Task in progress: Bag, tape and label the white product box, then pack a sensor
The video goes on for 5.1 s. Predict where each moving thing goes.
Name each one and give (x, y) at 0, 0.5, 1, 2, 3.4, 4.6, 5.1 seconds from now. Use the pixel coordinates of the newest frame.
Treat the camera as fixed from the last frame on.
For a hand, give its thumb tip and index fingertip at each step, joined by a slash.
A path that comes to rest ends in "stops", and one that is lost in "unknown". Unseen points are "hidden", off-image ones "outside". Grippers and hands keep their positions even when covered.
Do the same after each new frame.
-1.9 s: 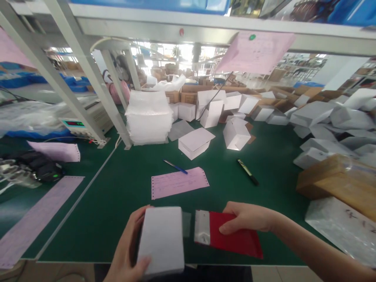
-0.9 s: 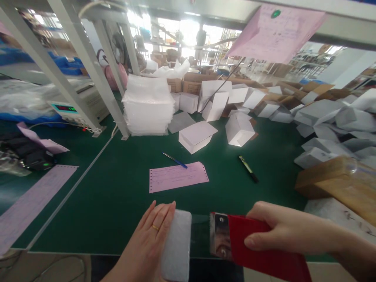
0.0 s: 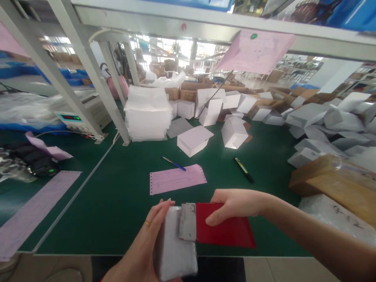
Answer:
white wrapped product box: (174, 247) (158, 243) (165, 253) (147, 244) (139, 256) (139, 256) (144, 250)
red tape dispenser: (217, 225) (236, 225) (205, 224) (220, 220) (208, 216) (211, 258) (202, 252)
left hand: (172, 273)/(168, 206) (152, 274)/(154, 212) (158, 272)/(175, 212) (138, 269)/(139, 214) (157, 213)/(156, 214) (124, 255)/(120, 276) (127, 246)/(119, 276)
right hand: (205, 226)/(219, 226) (221, 227)/(236, 228) (194, 227)/(204, 226) (206, 222)/(216, 223) (203, 227)/(209, 228) (200, 269)/(224, 264) (188, 263)/(209, 262)

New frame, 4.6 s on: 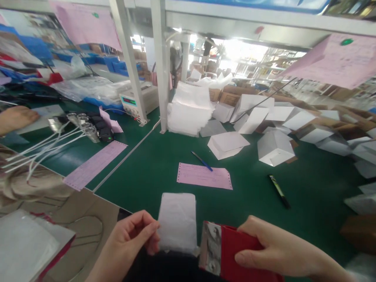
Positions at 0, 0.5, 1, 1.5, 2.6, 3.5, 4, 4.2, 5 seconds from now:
white wrapped product box: (177, 222) (175, 221) (183, 223) (190, 219) (157, 215) (185, 210) (192, 214) (205, 205) (190, 212)
red tape dispenser: (241, 255) (229, 246) (229, 249) (253, 249) (198, 226) (241, 232) (239, 231) (253, 229) (265, 237)
left hand: (163, 217)/(156, 232) (160, 213)/(150, 233) (190, 257)/(187, 198) (190, 249)/(196, 195) (163, 244)/(166, 186) (181, 239)/(184, 190) (191, 235)/(203, 194) (199, 234)/(208, 192) (178, 232)/(183, 192)
right hand: (230, 258)/(252, 267) (215, 249)/(233, 259) (215, 249)/(232, 259) (237, 246)/(254, 256) (181, 227)/(200, 225) (229, 232)/(244, 235) (226, 231)/(240, 233) (237, 229)/(252, 235) (248, 234)/(267, 240)

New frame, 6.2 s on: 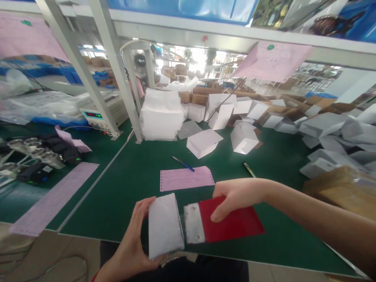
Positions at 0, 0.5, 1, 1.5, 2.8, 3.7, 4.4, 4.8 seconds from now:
white wrapped product box: (165, 227) (170, 225) (178, 209) (161, 207) (160, 212) hidden (193, 225) (193, 225)
red tape dispenser: (224, 219) (226, 222) (230, 225) (218, 224) (267, 200) (273, 204) stops
black marker with green label: (250, 170) (250, 170) (250, 170) (250, 170) (250, 170) (250, 193) hidden hidden
left hand: (165, 243)/(156, 199) (169, 242)/(158, 199) (203, 257)/(205, 239) (190, 240)/(189, 244) (186, 207)/(181, 210) unknown
right hand: (210, 226)/(224, 222) (215, 223)/(226, 223) (216, 232)/(227, 222) (208, 226)/(217, 221) (263, 180)/(265, 181) (245, 191)/(240, 189) unknown

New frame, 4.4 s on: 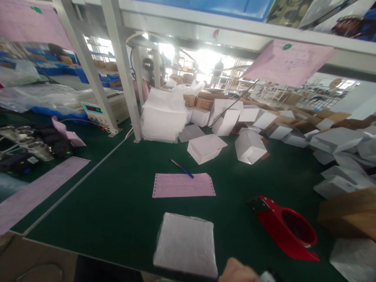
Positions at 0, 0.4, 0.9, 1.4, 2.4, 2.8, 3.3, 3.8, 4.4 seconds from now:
white wrapped product box: (186, 244) (186, 244) (189, 229) (190, 243) (186, 241) (186, 243) stops
black marker with green label: hidden hidden (240, 225) (242, 243) (222, 257) (227, 257) (226, 262) (238, 260) (223, 256)

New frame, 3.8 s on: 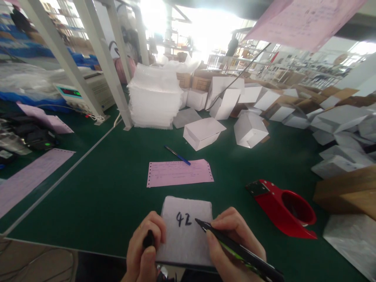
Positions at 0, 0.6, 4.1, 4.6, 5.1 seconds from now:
white wrapped product box: (184, 230) (184, 230) (255, 183) (272, 181) (303, 183)
black marker with green label: (239, 251) (221, 246) hidden (265, 188) (240, 185)
right hand: (210, 227)/(210, 237) (197, 224)/(196, 231) unknown

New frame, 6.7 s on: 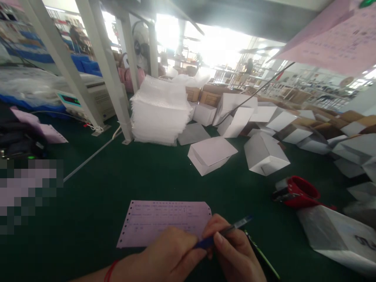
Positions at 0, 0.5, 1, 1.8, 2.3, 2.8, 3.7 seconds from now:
blue ballpoint pen: (224, 232) (230, 224) (223, 209) (223, 210) (224, 211) (229, 210) (217, 223)
left hand: (206, 252)/(216, 261) (199, 244)/(207, 235) (195, 235)/(207, 226) (194, 236)/(206, 225) (194, 235)/(206, 225) (194, 235)/(205, 225) (195, 235)/(200, 239)
right hand: (217, 233)/(208, 241) (205, 210)/(206, 212) (200, 207)/(203, 209) (201, 207)/(203, 210) (202, 206)/(204, 210) (205, 204)/(208, 208) (211, 229)/(208, 227)

